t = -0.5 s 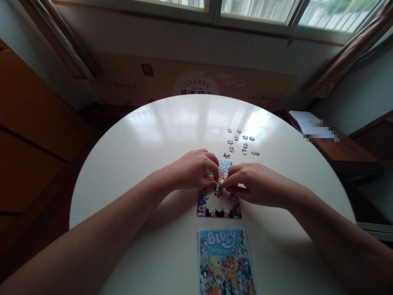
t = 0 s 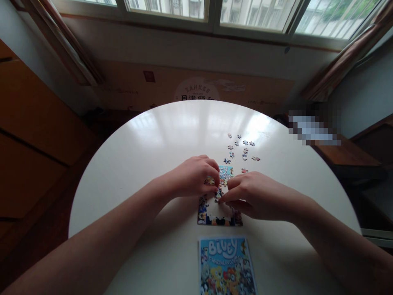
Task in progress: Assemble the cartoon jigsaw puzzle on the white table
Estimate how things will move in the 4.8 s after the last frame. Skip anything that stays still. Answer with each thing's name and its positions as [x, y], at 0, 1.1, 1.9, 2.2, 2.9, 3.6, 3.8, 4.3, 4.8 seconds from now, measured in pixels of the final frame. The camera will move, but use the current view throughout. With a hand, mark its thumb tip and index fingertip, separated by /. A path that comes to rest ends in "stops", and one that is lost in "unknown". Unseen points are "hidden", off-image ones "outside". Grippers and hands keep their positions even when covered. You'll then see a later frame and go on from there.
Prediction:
left hand: [216, 189]/[218, 189] [212, 184]/[223, 190] [188, 154]/[193, 156] [187, 156]/[193, 158] [187, 149]/[191, 156] [181, 144]/[187, 142] [181, 145]/[187, 143] [182, 146]/[190, 146] [184, 147]/[191, 148]
right hand: [232, 202]/[228, 212] [233, 192]/[223, 197] [249, 153]/[242, 155] [248, 152]/[241, 154] [250, 148]/[243, 150] [248, 150]/[241, 152] [254, 146]/[247, 147] stops

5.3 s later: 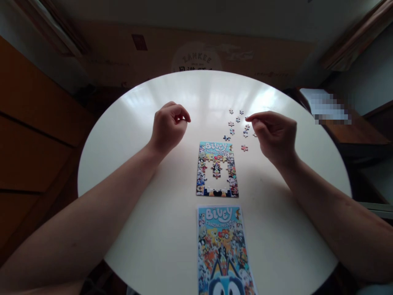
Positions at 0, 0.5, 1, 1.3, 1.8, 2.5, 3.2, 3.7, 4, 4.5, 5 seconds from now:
left hand: [180, 125]/[189, 127] [190, 133]/[200, 138] [185, 132]/[196, 135] [178, 127]/[187, 127] [175, 126]/[183, 123] [174, 126]/[181, 122] [173, 127]/[181, 122] [173, 125]/[180, 121] [173, 125]/[180, 121] [170, 122]/[174, 119] [171, 122]/[176, 120]
right hand: [254, 124]/[246, 126] [254, 125]/[247, 126] [253, 126]/[245, 127] [247, 128]/[239, 129] [242, 131]/[235, 131] [242, 130]/[235, 131] [242, 130]/[235, 131] [244, 128]/[236, 129] [259, 120]/[251, 121] [286, 109]/[277, 108] [263, 118]/[256, 116]

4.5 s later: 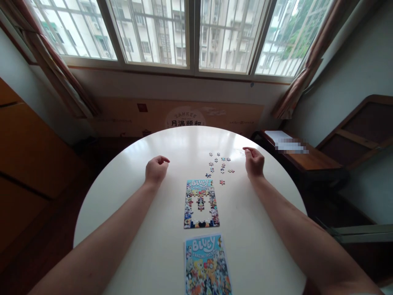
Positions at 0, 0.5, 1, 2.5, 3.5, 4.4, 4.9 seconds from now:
small light multicolored jigsaw piece: [211, 154] [211, 154] [211, 154] [211, 154] [209, 154] [198, 188] [196, 191]
left hand: [166, 165]/[169, 163] [167, 165]/[170, 163] [168, 165]/[172, 162] [168, 165]/[173, 166] [171, 164]/[177, 164] [197, 186]/[195, 190] [198, 192]/[196, 195]
right hand: [247, 150]/[243, 149] [235, 157]/[231, 155] [237, 157]/[232, 154] [219, 155]/[217, 155] [208, 151]/[211, 148] [202, 190]/[202, 188] [200, 194]/[199, 191]

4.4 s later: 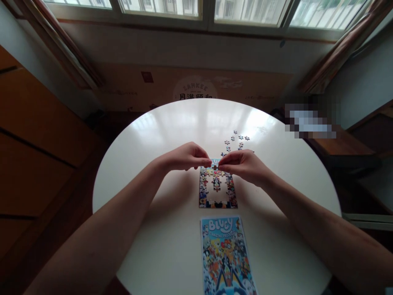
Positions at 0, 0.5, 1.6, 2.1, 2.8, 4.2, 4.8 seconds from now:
small light multicolored jigsaw piece: [216, 167] [214, 171] [218, 173] [218, 173] [219, 178] [219, 180] [218, 182]
left hand: [212, 165]/[208, 169] [214, 171]/[210, 174] [216, 177]/[212, 178] [216, 177]/[211, 177] [216, 180]/[213, 180] [217, 183]/[213, 183] [215, 184]/[212, 185]
right hand: [218, 170]/[218, 167] [217, 174]/[214, 171] [219, 176]/[219, 172] [220, 175]/[219, 173] [222, 183]/[220, 182] [225, 187]/[223, 188] [224, 189]/[222, 189]

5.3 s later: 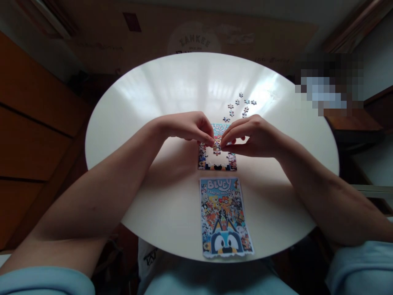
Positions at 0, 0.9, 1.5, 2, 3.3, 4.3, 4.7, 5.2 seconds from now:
small light multicolored jigsaw piece: [217, 143] [217, 144] [218, 144] [217, 141] [217, 137] [221, 133] [222, 135] [221, 137]
left hand: [215, 147]/[210, 149] [215, 148]/[213, 148] [216, 146]/[211, 148] [216, 146]/[210, 148] [215, 140]/[210, 143] [217, 137]/[213, 138] stops
right hand: [225, 150]/[223, 152] [223, 150]/[222, 151] [224, 147]/[220, 144] [224, 146]/[222, 144] [224, 139]/[223, 139] [227, 135]/[226, 135] [227, 137]/[227, 137] [226, 140]/[225, 139]

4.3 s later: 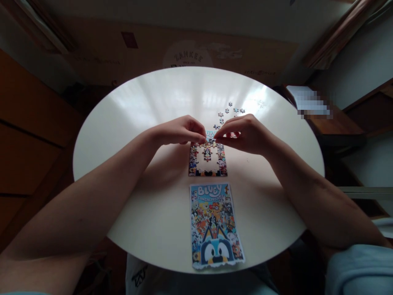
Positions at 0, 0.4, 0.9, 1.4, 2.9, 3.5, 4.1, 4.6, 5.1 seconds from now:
small light multicolored jigsaw piece: [211, 141] [211, 143] [211, 145] [211, 144] [207, 149] [208, 149] [208, 149] [206, 151] [205, 150]
left hand: [207, 145]/[203, 147] [209, 147]/[204, 148] [209, 147]/[203, 149] [209, 148]/[204, 150] [203, 153]/[200, 154] [203, 154]/[201, 154] [203, 153]/[201, 154] [203, 156]/[200, 156] [200, 155]/[199, 156]
right hand: [216, 143]/[216, 144] [216, 145]/[216, 145] [215, 147]/[215, 147] [215, 147]/[216, 148] [213, 151]/[213, 151] [213, 151]/[213, 151] [213, 151]/[213, 151] [212, 154]/[212, 154] [211, 154]/[211, 154]

